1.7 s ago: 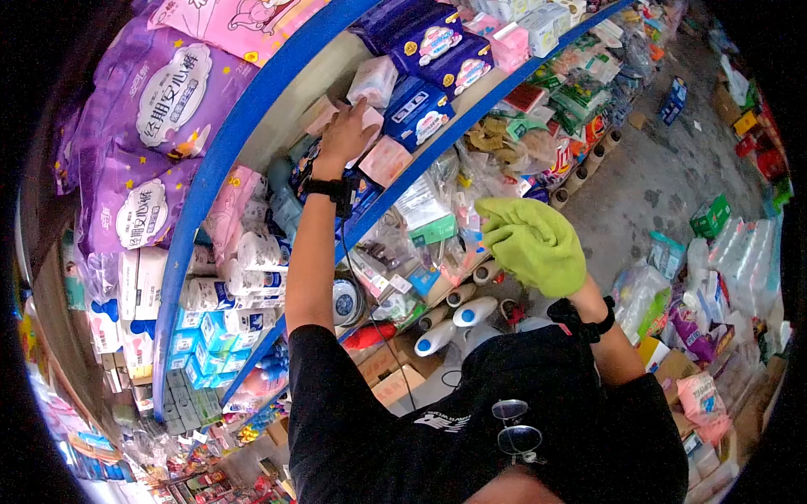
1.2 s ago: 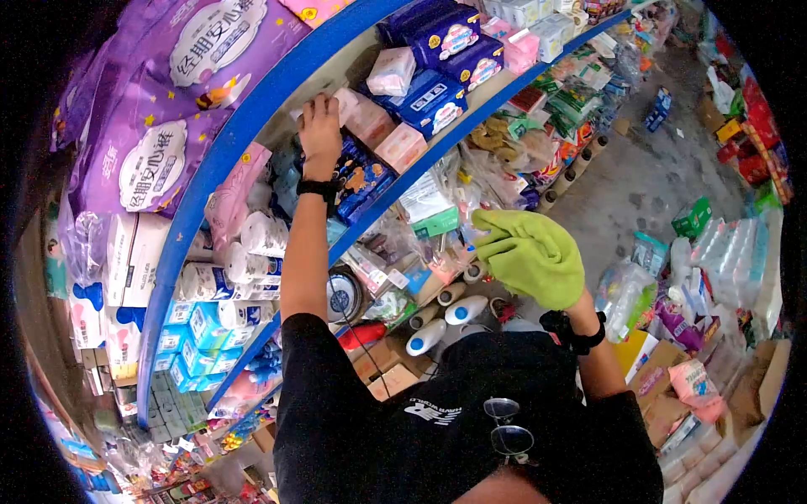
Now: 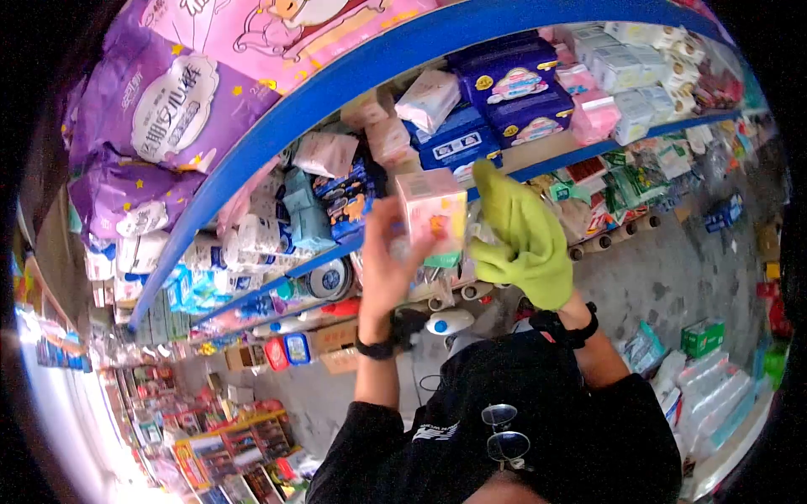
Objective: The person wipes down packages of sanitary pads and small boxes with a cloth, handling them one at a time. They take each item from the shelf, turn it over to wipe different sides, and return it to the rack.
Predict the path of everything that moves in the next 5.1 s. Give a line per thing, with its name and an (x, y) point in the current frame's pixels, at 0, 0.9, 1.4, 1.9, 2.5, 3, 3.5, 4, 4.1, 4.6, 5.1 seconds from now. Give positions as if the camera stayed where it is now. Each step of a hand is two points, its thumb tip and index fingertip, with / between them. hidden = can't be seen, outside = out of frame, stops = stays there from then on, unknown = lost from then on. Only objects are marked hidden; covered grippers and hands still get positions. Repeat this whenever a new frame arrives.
green cleaning cloth: (523, 239) (468, 280) hidden hidden hidden hidden hidden (564, 308) (554, 314) (557, 309) (508, 301)
small pink box: (432, 212) (419, 287) (401, 227) (387, 183) hidden hidden (405, 176) stops
white and pale pink soft pack: (429, 100) (429, 100) (429, 100) (429, 100) (429, 100) (434, 133) (492, 262) (502, 288) (502, 287) (491, 281) (482, 218)
left hand: (443, 239)/(411, 204) (415, 320)/(384, 265) (420, 295)/(361, 242) (394, 199)/(365, 194) (420, 130)/(384, 112) (443, 171)/(382, 139) (472, 314)/(412, 259) (429, 288)/(467, 270) (434, 283)/(475, 272) (443, 282)/(488, 276) (476, 299)/(429, 246)
right hand: (491, 246)/(513, 190) (446, 301)/(449, 261) unknown

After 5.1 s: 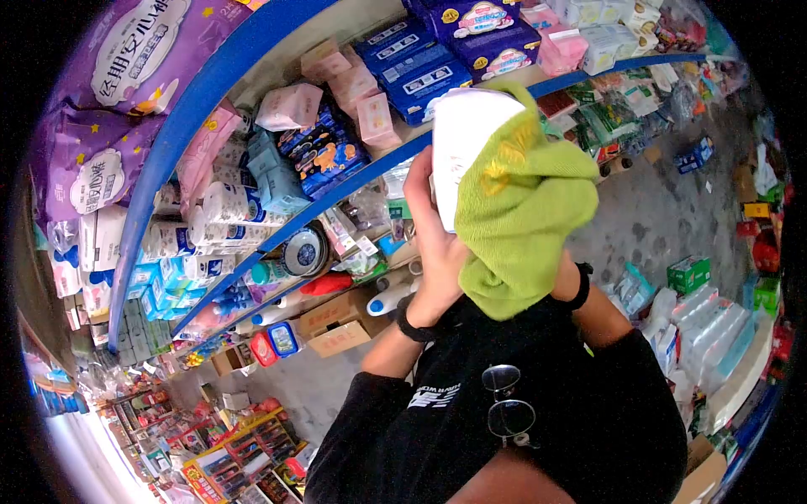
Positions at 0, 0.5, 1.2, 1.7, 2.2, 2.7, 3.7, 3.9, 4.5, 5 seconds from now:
green cleaning cloth: (520, 208) (595, 175) (596, 181) (608, 153) (621, 108) (648, 120) (617, 126) (632, 130) (657, 115) (649, 99)
white and pale pink soft pack: (469, 139) (492, 177) (349, 86) stops
purple sanitary pad pack: (473, 16) (473, 16) (473, 16) (473, 16) (473, 16) (473, 16) (607, 36) (612, 46) (595, 62) (615, 116)
left hand: (493, 196)/(427, 149) (495, 216)/(449, 178) (421, 74)/(402, 58) (726, 392)/(712, 361) unknown
right hand: (490, 249)/(487, 209) (566, 184)/(570, 152) (600, 183)/(601, 161) (610, 144)/(607, 125) (616, 113)/(607, 96) (652, 124)/(644, 110) (588, 128)/(585, 90) (599, 134)/(601, 98) (636, 131)/(624, 89) (641, 126)/(630, 81)

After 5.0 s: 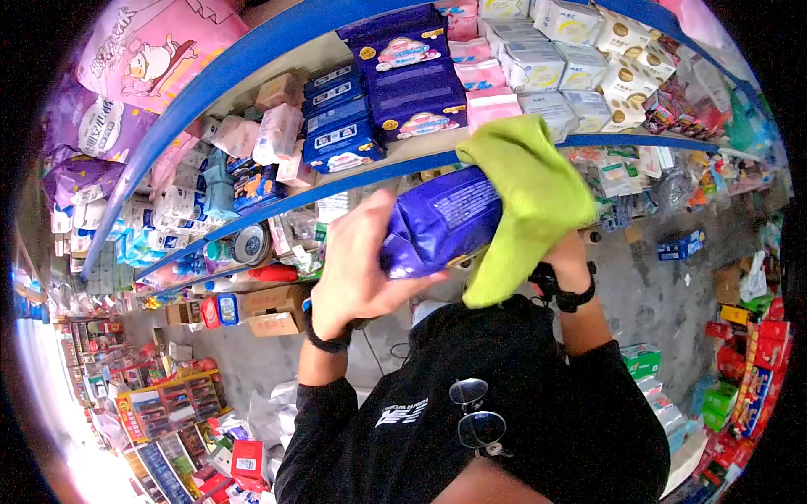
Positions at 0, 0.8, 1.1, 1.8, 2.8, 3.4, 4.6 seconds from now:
green cleaning cloth: (530, 199) (461, 217) (441, 226) hidden (547, 204) (486, 172) (476, 206)
purple sanitary pad pack: (444, 220) (372, 203) (374, 246) (339, 141) (321, 122) stops
purple sanitary pad pack: (417, 105) (417, 105) (417, 105) (417, 105) (429, 102) (478, 83) (419, 241)
left hand: (440, 273)/(401, 200) (333, 192)/(364, 165) (345, 226)/(379, 200) (333, 123)/(307, 90) (418, 119)/(398, 93) (395, 141)/(424, 129) (444, 258)/(437, 179)
right hand: (500, 231)/(508, 174) (438, 279)/(426, 241) (429, 268)/(420, 228) unknown

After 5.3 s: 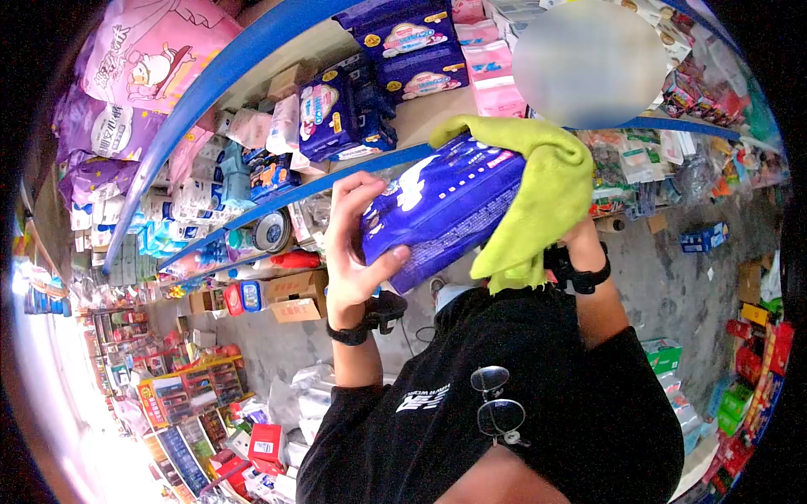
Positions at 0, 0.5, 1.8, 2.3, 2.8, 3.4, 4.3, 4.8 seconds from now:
green cleaning cloth: (542, 189) (559, 177) (576, 189) (570, 190) (565, 192) (554, 185) (494, 169) (550, 177)
purple sanitary pad pack: (441, 212) (477, 171) (452, 98) (434, 87) stops
purple sanitary pad pack: hidden hidden hidden hidden hidden hidden (440, 121) (457, 163)
left hand: (405, 250)/(382, 182) (443, 215)/(432, 180) (462, 104)/(452, 69) (411, 24)/(379, 6) outside (340, 1)/(330, 3) (477, 211)/(401, 169) (425, 227)/(383, 179)
right hand: (522, 197)/(526, 154) (521, 187)/(521, 158) (561, 225)/(569, 181) (555, 219)/(563, 180) (545, 225)/(558, 181) (537, 220)/(546, 181) (467, 222)/(457, 179) (529, 187)/(537, 148)

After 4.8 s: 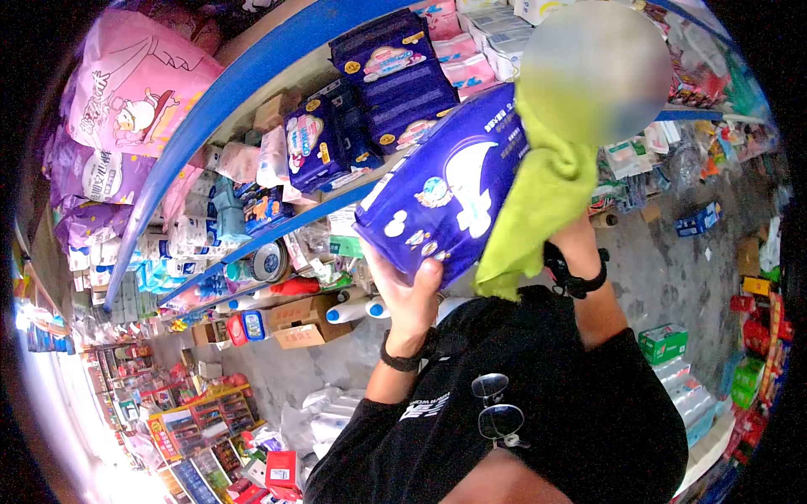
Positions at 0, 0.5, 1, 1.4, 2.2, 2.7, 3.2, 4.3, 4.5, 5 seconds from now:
green cleaning cloth: (540, 195) (569, 199) (516, 212) (490, 208) (540, 215) (538, 193) (534, 157) (583, 182) (570, 177) (560, 179)
purple sanitary pad pack: (448, 192) (496, 176) (455, 116) (450, 124) (436, 180) (426, 195) (467, 214) (400, 97) (401, 90) (401, 84)
left hand: (423, 260)/(377, 213) (504, 244)/(427, 199) (438, 186)/(402, 152) (435, 242)/(447, 204) (386, 247)/(316, 188) (398, 244)/(301, 204) (473, 268)/(373, 208) (355, 94)/(343, 89) (354, 96)/(348, 83) (361, 54)/(335, 42)
right hand: (520, 207)/(525, 167) (535, 218)/(547, 178) (557, 215)/(516, 183) (469, 247)/(461, 206) (493, 215)/(493, 177) (501, 207)/(506, 173) (503, 216)/(508, 177) (561, 195)/(570, 165) (549, 197)/(557, 168) (543, 193)/(550, 166)

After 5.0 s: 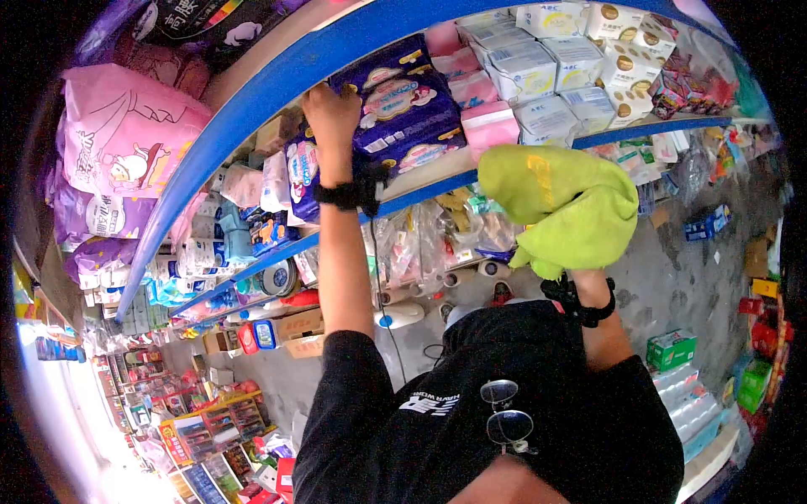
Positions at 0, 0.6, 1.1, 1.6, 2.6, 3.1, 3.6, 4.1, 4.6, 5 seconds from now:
green cleaning cloth: (564, 208) (570, 207) (565, 198) (502, 236) (593, 185) (484, 245) (541, 207) (571, 232) (487, 237) (533, 203)
purple sanitary pad pack: hidden hidden (405, 111) (431, 259) (501, 191) (412, 154) (457, 206) (488, 222) (372, 154) (341, 112)
left hand: (355, 79)/(327, 66) (359, 88)/(341, 57) (406, 157)/(370, 124) (474, 266)/(398, 273) (474, 275)/(416, 205) (404, 208)/(381, 188) (467, 277)/(413, 216) (436, 260)/(437, 219) (330, 202)/(344, 191) (308, 124)/(294, 110)
right hand: (545, 224)/(553, 193) (552, 219)/(561, 190) (526, 233)/(534, 191) (478, 262)/(480, 212) (542, 220)/(553, 190) (458, 277)/(451, 233) (517, 227)/(520, 186) (543, 232)/(538, 194) (503, 236)/(488, 202) (567, 215)/(547, 181)

